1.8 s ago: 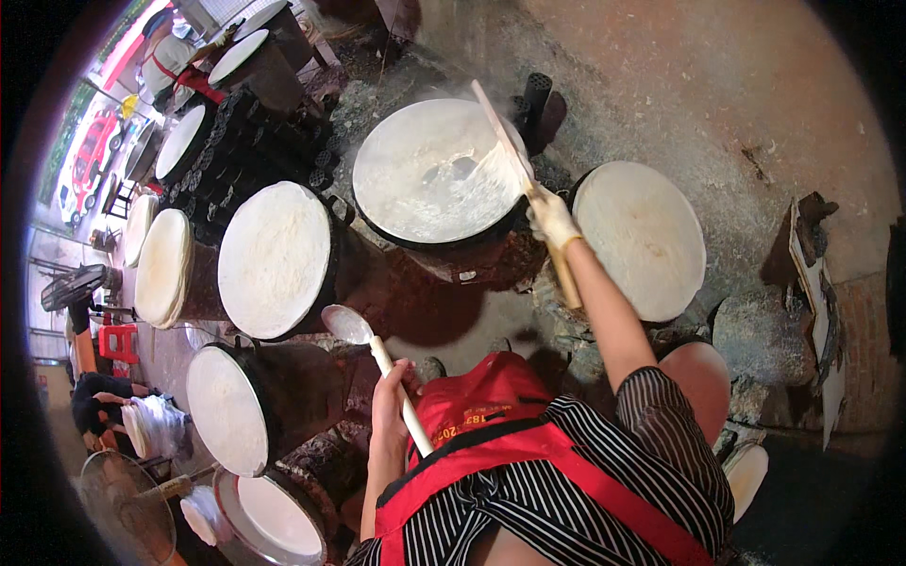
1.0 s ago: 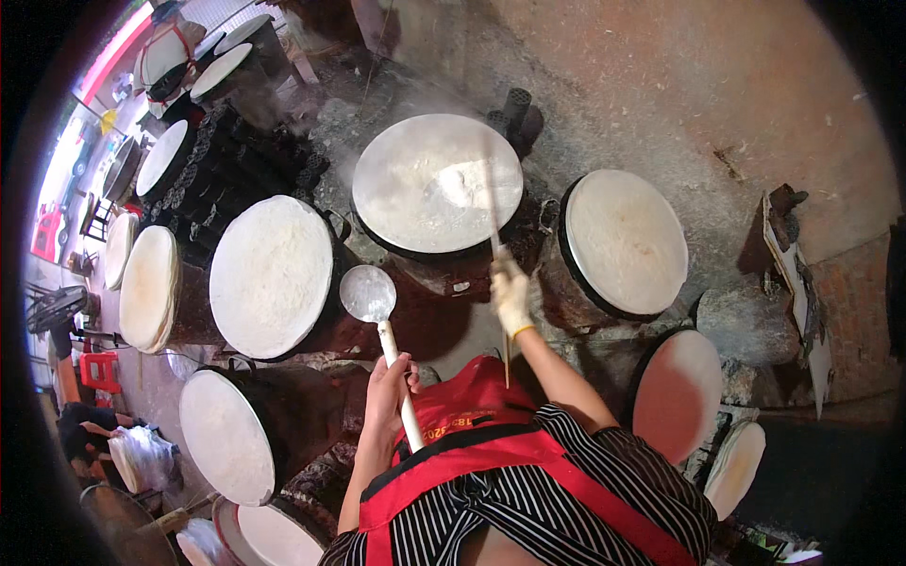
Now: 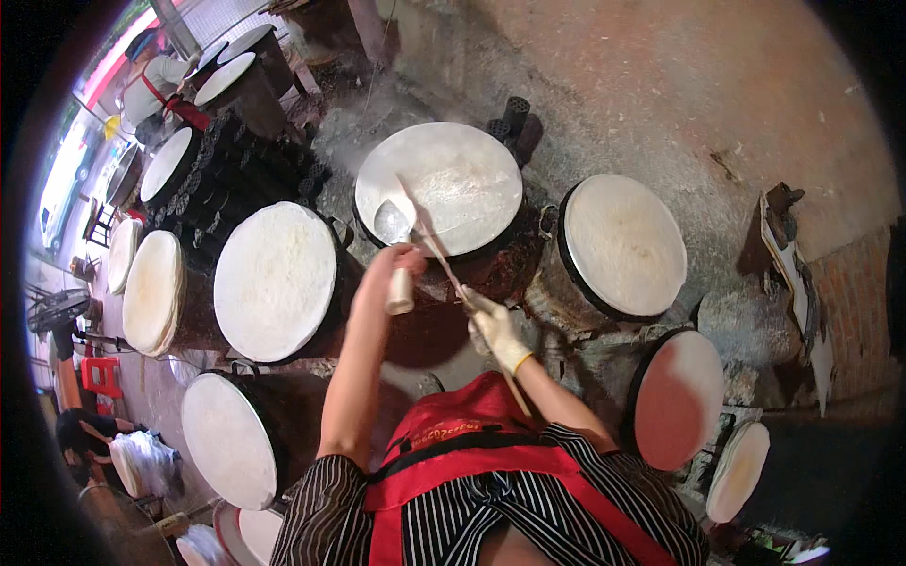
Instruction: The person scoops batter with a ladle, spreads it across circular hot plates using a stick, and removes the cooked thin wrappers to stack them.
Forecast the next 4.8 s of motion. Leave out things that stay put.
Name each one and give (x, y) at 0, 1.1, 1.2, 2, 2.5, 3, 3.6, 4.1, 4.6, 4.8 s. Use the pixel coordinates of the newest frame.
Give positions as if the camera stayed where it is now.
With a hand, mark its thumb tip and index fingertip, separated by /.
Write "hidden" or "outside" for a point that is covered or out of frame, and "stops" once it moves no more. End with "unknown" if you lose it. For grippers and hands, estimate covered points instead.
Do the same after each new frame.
metal ladle with white handle: (398, 252) (420, 357) (431, 351) (545, 311) (587, 406) (467, 516) (309, 561) (289, 533) outside hidden
long wooden spreading stick: (464, 297) (549, 236) (553, 235) (812, 484) (698, 510) (671, 428) (299, 539) (287, 529) (239, 565) (205, 565)
thin round wrapper: (624, 245) (631, 243) (626, 242) (814, 398) (733, 466) (740, 470) stops
left hand: (411, 245)/(413, 250) (419, 360)/(428, 358) (429, 356)/(441, 355) (536, 313)/(547, 320) (585, 408)/(586, 403) (463, 514)/(474, 514) (316, 562)/(302, 549) (290, 531)/(288, 530) outside unknown
right hand: (472, 310)/(468, 293) (555, 266)/(570, 246) (560, 264)/(574, 245) (818, 467)/(813, 466) (710, 508)/(706, 506) (650, 436)/(650, 434) (326, 538)/(306, 529) (313, 522)/(289, 521) (271, 543)/(242, 554) (240, 545)/(213, 556)

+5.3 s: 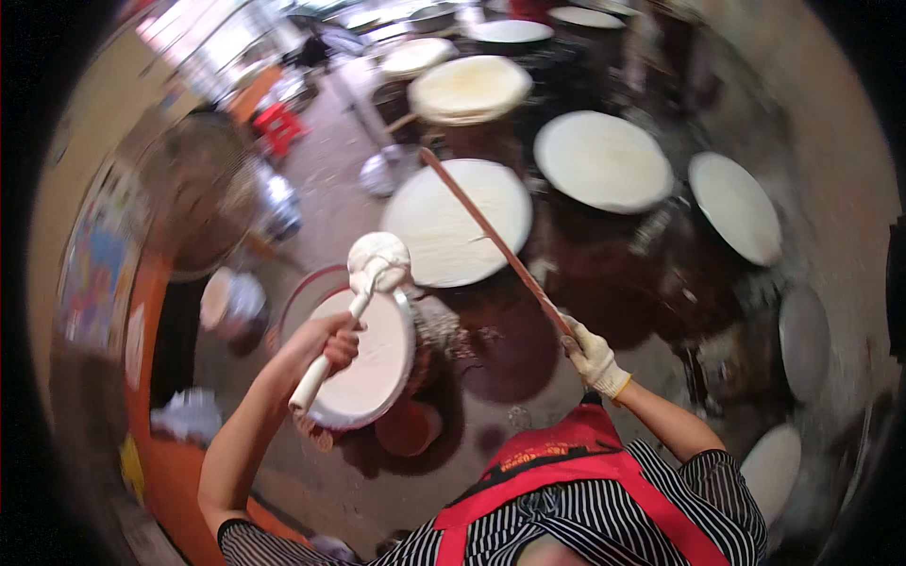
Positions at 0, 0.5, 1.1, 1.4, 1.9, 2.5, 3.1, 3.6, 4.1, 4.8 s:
metal ladle with white handle: (354, 311) (815, 309) (824, 363) (839, 339) (808, 282) (777, 255) (744, 275) (751, 297) (750, 320) (743, 288)
long wooden spreading stick: (527, 279) (807, 379) (792, 418) (796, 399) (792, 381) (794, 387) (801, 393) (809, 380) (820, 370) (772, 401)
left hand: (348, 314)/(363, 326) (810, 317)/(806, 316) (820, 370)/(820, 365) (829, 338)/(833, 335) (809, 289)/(805, 291) (781, 266)/(782, 269) (749, 294)/(746, 295) (758, 315)/(752, 321) (754, 341)/(747, 344) (737, 312)/(736, 313)
right hand: (567, 340)/(565, 316) (779, 430)/(777, 420) (778, 429)/(785, 426) (790, 396)/(793, 400) (790, 380)/(790, 386) (796, 383)/(797, 384) (795, 401)/(799, 394) (805, 401)/(807, 391) (813, 394)/(813, 384) (755, 437)/(765, 427)

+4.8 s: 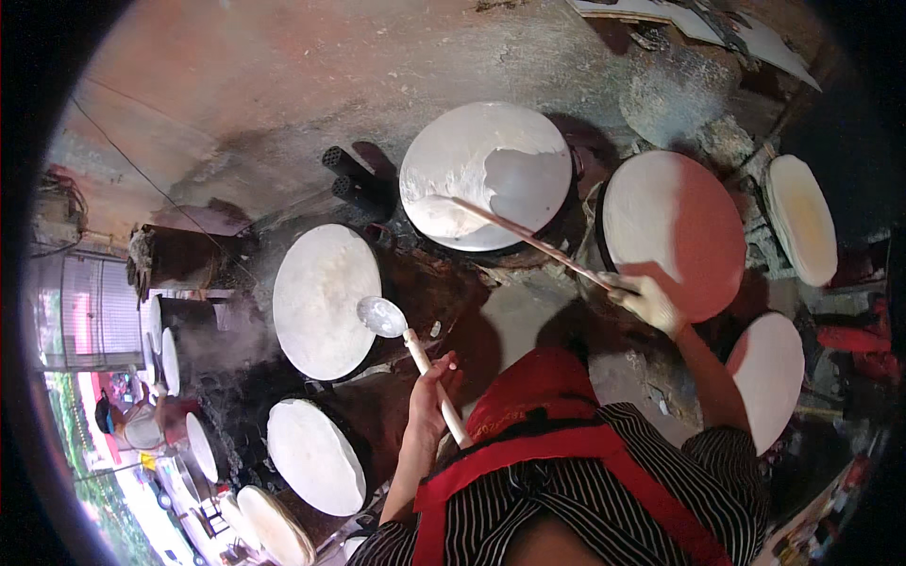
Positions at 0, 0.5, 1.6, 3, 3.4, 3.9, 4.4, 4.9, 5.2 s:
metal ladle with white handle: (416, 355) (384, 449) (447, 387) (476, 342) (480, 246) (451, 265) (385, 371) (405, 481) (425, 543)
long wooden spreading stick: (563, 259) (411, 232) (509, 264) (561, 208) (561, 246) (550, 251) (530, 290) (392, 345) (363, 474)
left hand: (447, 365)/(448, 363) (411, 450)/(412, 448) (478, 392)/(480, 391) (487, 354)/(494, 350) (492, 247)/(491, 255) (450, 258)/(461, 263) (387, 366)/(397, 365) (409, 476)/(415, 476) (427, 537)/(433, 540)
right hand: (610, 290)/(598, 272) (409, 233)/(419, 222) (525, 279)/(514, 263) (565, 219)/(560, 208) (574, 282)/(570, 269) (565, 272)/(558, 253) (569, 328)/(566, 307) (434, 352)/(426, 346) (379, 452)/(361, 452)

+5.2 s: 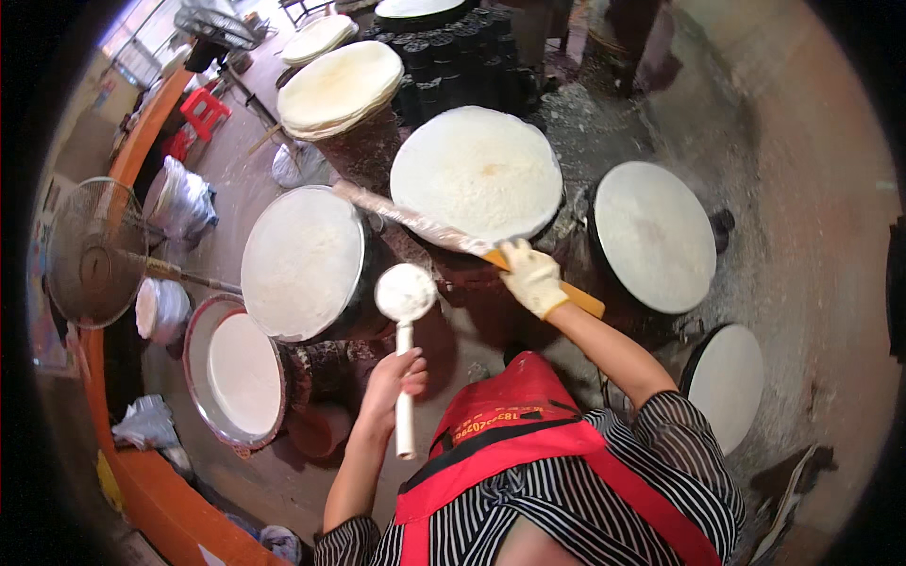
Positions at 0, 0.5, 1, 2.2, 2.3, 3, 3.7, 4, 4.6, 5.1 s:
metal ladle with white handle: (405, 347) (354, 365) (276, 291) (452, 159) (479, 166) (422, 124) (344, 326) (356, 324) (401, 343) (416, 363)
long wooden spreading stick: (471, 245) (407, 140) outside (541, 157) (577, 196) (541, 199) (521, 212) (505, 196) (517, 184) (526, 164)
thin round wrapper: (476, 175) (460, 166) (328, 57) (338, 86) stops
left hand: (416, 350)/(413, 359) (354, 372)/(366, 365) (277, 298)/(285, 292) (447, 172)/(442, 156) (478, 174)/(473, 159) (432, 137)/(421, 130) (361, 327)/(356, 342) (374, 329)/(373, 340) (423, 336)/(425, 344) (436, 351)/(438, 348)
right hand: (507, 273)/(507, 250) (439, 121)/(441, 120) outside/(380, 2) (598, 216)/(583, 182) (605, 238)/(597, 219) (545, 205)/(539, 211) (521, 212)/(519, 202) (510, 204)/(509, 195) (530, 194)/(527, 187) (532, 164)/(525, 159)

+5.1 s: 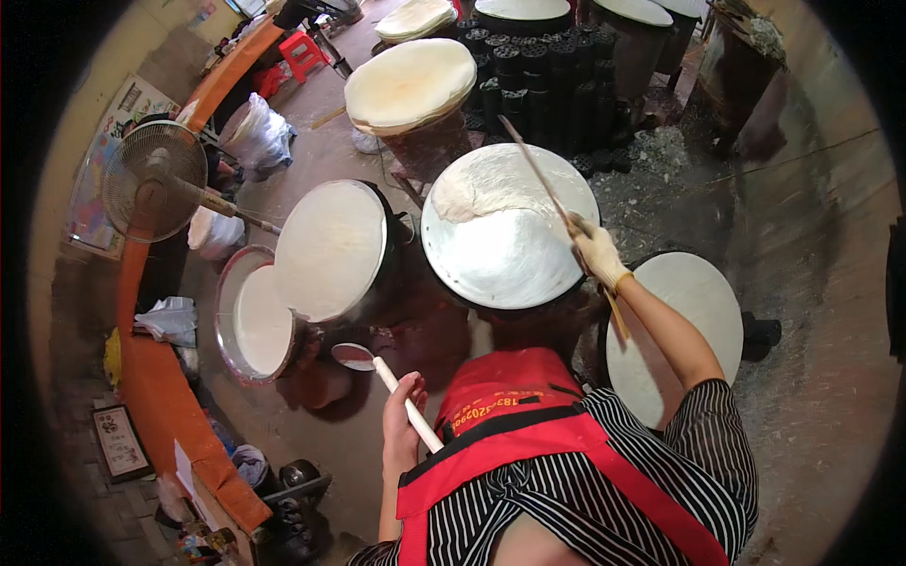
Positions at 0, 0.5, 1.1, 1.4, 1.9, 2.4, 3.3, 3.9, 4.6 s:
metal ladle with white handle: (389, 382) (387, 403) (373, 342) (333, 366) (306, 386) (338, 378) (393, 376) (385, 361) (411, 307)
long wooden spreading stick: (566, 222) (526, 241) (512, 330) (464, 319) (438, 289) (460, 306) (568, 271) (541, 303) (520, 328)
left hand: (410, 379)/(414, 375) (411, 405)/(414, 399) (388, 361)/(395, 356) (346, 383)/(352, 377) (319, 400)/(324, 395) (351, 395)/(357, 388) (411, 392)/(415, 386) (394, 373)/(399, 373) (422, 314)/(416, 320)
right hand: (570, 226)/(568, 215) (546, 252)/(539, 244) (535, 378)/(532, 362) (452, 348)/(464, 322) (431, 297)/(447, 285) (459, 331)/(469, 306) (565, 278)/(570, 268) (533, 305)/(543, 294) (523, 370)/(533, 350)

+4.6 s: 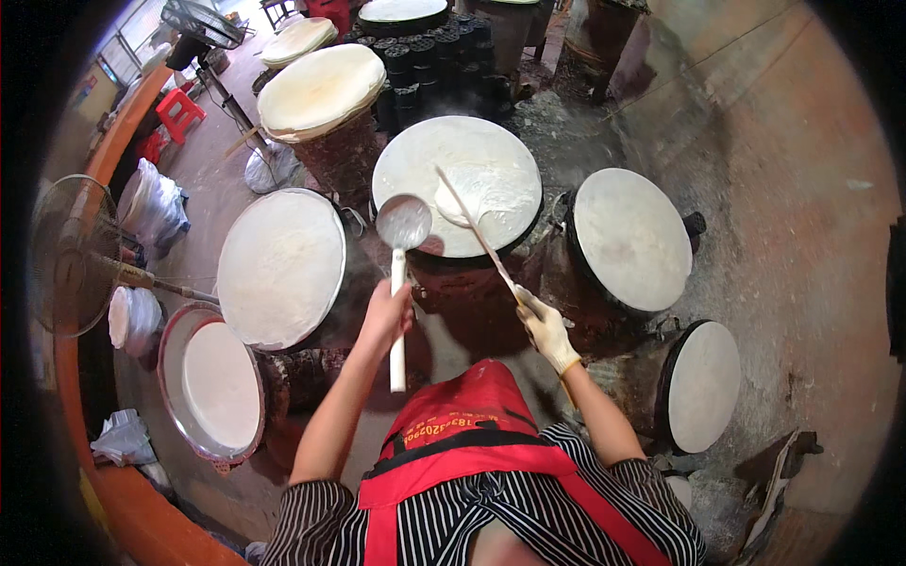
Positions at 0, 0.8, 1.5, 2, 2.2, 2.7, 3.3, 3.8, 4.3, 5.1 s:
metal ladle with white handle: (398, 280) (390, 285) (332, 466) (269, 457) (255, 439) (235, 417) (232, 418) (230, 405) (226, 422) (225, 417)
long wooden spreading stick: (503, 272) (480, 276) (311, 340) (270, 332) (279, 210) (286, 194) (252, 120) (238, 61) (279, 140) (216, 388)
thin round wrapper: (280, 267) (280, 267) (280, 267) (280, 267) (288, 271) (295, 276) (262, 241) (258, 5) (317, 84) hidden
left hand: (412, 283)/(407, 292) (401, 281)/(400, 287) (334, 461)/(338, 458) (272, 455)/(274, 453) (256, 437)/(259, 431) (235, 415)/(240, 409) (233, 414)/(238, 409) (231, 408)/(236, 399) (226, 431)/(234, 418) (234, 432)/(223, 424)
right hand: (521, 308)/(521, 289) (498, 306)/(500, 287) (352, 336)/(344, 322) (299, 305)/(301, 297) (302, 212)/(304, 206) (314, 199)/(321, 193) (247, 134)/(253, 136) (259, 31)/(260, 29) (302, 133)/(305, 127) (247, 394)/(225, 383)

